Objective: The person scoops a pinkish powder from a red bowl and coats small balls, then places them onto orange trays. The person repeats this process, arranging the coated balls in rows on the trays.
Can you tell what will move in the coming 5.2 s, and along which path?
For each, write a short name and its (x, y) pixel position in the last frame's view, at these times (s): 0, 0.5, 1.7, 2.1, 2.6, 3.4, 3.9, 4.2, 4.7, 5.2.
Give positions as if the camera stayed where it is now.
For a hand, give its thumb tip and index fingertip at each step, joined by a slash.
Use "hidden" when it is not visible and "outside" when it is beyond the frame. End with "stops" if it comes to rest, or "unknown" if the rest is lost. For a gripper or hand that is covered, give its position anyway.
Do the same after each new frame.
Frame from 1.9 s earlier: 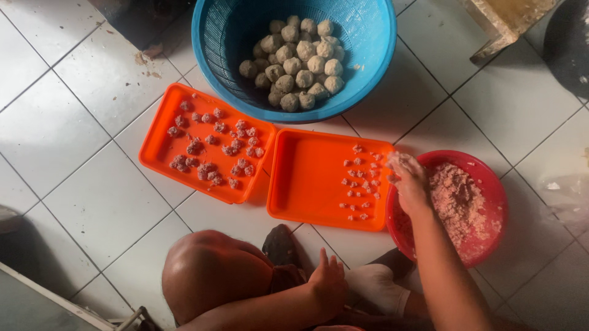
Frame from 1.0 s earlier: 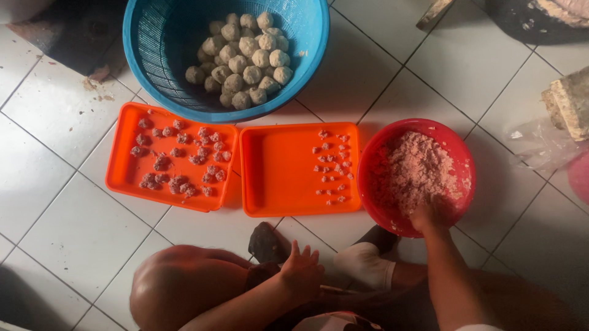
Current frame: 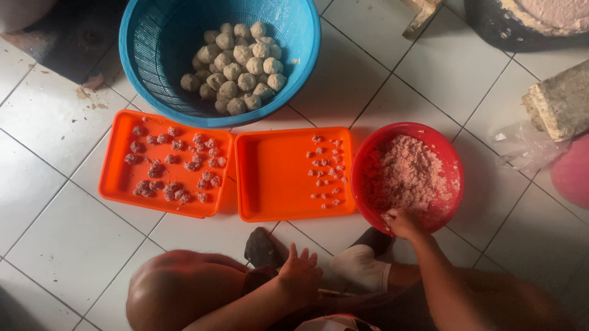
handful of pink minced mixture: (389, 217) (394, 216) (403, 199) (419, 196) (393, 193) (313, 135) (315, 138) (316, 130) (313, 132) (394, 177)
left hand: (319, 299)/(316, 270) (320, 298)/(315, 271) (321, 298)/(316, 269) (320, 296)/(315, 269) (319, 296)/(316, 267) (313, 283)/(313, 257) (316, 284)/(315, 258) (315, 286)/(313, 259) (314, 287)/(312, 259) (310, 290)/(309, 262)
right hand: (382, 214)/(384, 217) (386, 218)/(389, 216) (399, 198)/(411, 202) (412, 185)/(415, 190) (391, 193)/(387, 187) (312, 131)/(315, 138) (307, 139)/(318, 139) (311, 127)/(321, 135) (306, 130)/(317, 128) (383, 181)/(392, 181)

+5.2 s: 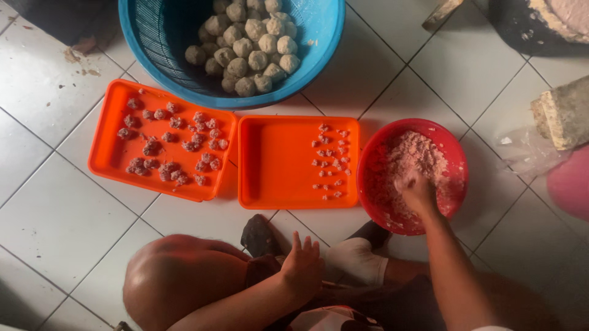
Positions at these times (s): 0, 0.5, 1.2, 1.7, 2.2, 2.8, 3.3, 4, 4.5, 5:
handful of pink minced mixture: (408, 180) (416, 202) (427, 192) (427, 180) (430, 182) (424, 201) (411, 202) (403, 212) (400, 216) (404, 209)
left hand: (319, 288)/(317, 260) (332, 297)/(329, 266) (334, 292)/(329, 264) (332, 295)/(327, 268) (334, 293)/(329, 265) (333, 298)/(328, 269) stops
right hand: (396, 183)/(405, 184) (406, 202)/(410, 201) (416, 186)/(417, 184) (423, 183)/(422, 169) (428, 177)/(421, 175) (414, 188)/(409, 193) (404, 198)/(410, 195) (397, 209)/(401, 212) (397, 216)/(396, 217) (401, 210)/(400, 208)

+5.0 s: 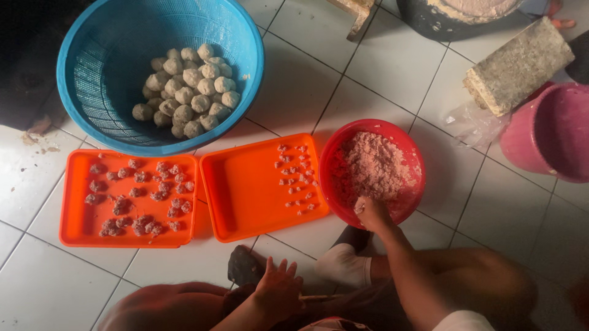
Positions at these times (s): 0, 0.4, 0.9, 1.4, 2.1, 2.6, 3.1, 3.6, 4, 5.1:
handful of pink minced mixture: (361, 206) (359, 210) (374, 197) (389, 177) (386, 194) (364, 200) (370, 194) (348, 200) hidden hidden
left hand: (304, 309)/(297, 280) (303, 310)/(296, 283) (307, 313)/(300, 283) (307, 313)/(300, 284) (306, 315)/(301, 284) (304, 317)/(297, 287) (304, 317)/(298, 286) (304, 317)/(299, 286) (298, 311)/(294, 282) (283, 302)/(280, 274)
right hand: (358, 208)/(357, 206) (354, 214)/(354, 214) (366, 201)/(368, 198) (384, 184)/(386, 179) (384, 179)/(379, 185) (364, 201)/(360, 193) (370, 204)/(359, 183) (343, 200)/(342, 195) (289, 230)/(293, 214) (278, 212)/(275, 189)

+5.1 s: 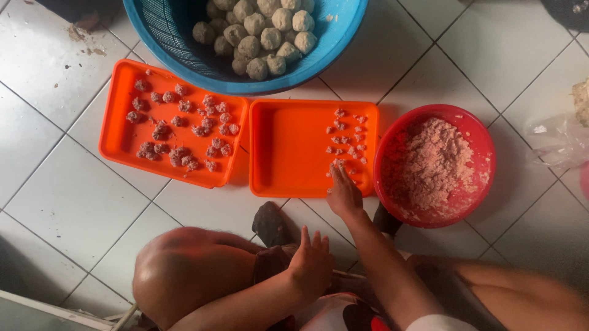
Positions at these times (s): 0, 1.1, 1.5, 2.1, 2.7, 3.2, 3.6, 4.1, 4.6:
left hand: (326, 283)/(325, 254) (330, 281)/(330, 250) (330, 277)/(329, 248) (332, 268)/(330, 242) (332, 260)/(330, 235) (332, 252)/(329, 228) (328, 269)/(327, 240) (339, 293)/(338, 269) (347, 249)/(341, 221)
right hand: (332, 190)/(334, 165) (346, 179)/(356, 156) (348, 174)/(358, 147) (336, 165)/(339, 136) (351, 147)/(363, 117) (341, 147)/(346, 114) (390, 132)/(390, 123) (363, 141)/(367, 131) (338, 86)/(343, 73)

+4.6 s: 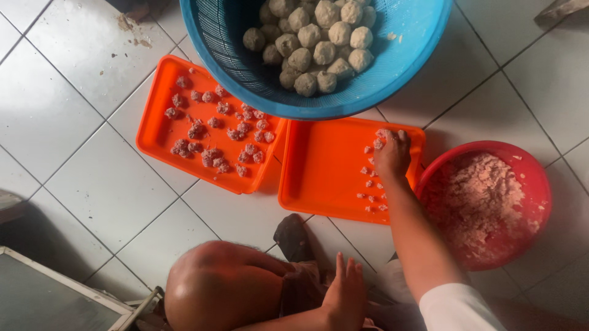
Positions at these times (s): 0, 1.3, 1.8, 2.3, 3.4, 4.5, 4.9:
left hand: (363, 312)/(360, 279) outside/(358, 296) (363, 318)/(359, 287) (363, 320)/(362, 284) outside outside/(358, 327) outside/(362, 327)
right hand: (376, 142)/(383, 130) (366, 170)/(369, 156) (378, 155)/(387, 140) (375, 153)/(379, 150) (373, 263)/(379, 247) (371, 246)/(376, 214) (381, 237)/(400, 207)

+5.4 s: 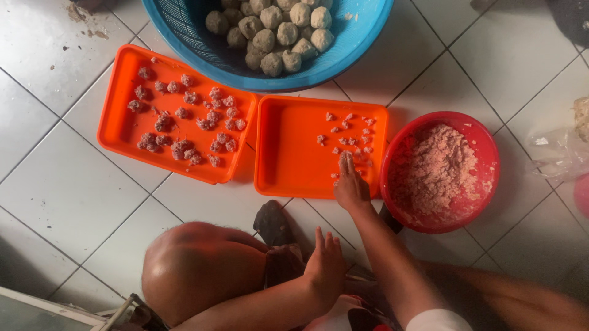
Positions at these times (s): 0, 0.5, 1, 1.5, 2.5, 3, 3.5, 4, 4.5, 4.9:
handful of pink minced mixture: hidden hidden hidden hidden (425, 158) (423, 207) (428, 208) (416, 222) (461, 215) (457, 221)
left hand: (328, 294)/(336, 260) (335, 283)/(336, 254) (335, 273)/(339, 247) (337, 264)/(339, 239) (331, 286)/(335, 257) (346, 301)/(344, 271) (344, 317)/(340, 283) (346, 319)/(344, 285) stops
right hand: (340, 184)/(346, 153) (343, 167)/(351, 136) (352, 151)/(370, 121) (341, 139)/(353, 108) (418, 155)/(415, 149) (414, 210)/(411, 201) (420, 205)/(423, 206) (410, 223)/(405, 218) (471, 206)/(459, 206) (460, 207)/(456, 207)

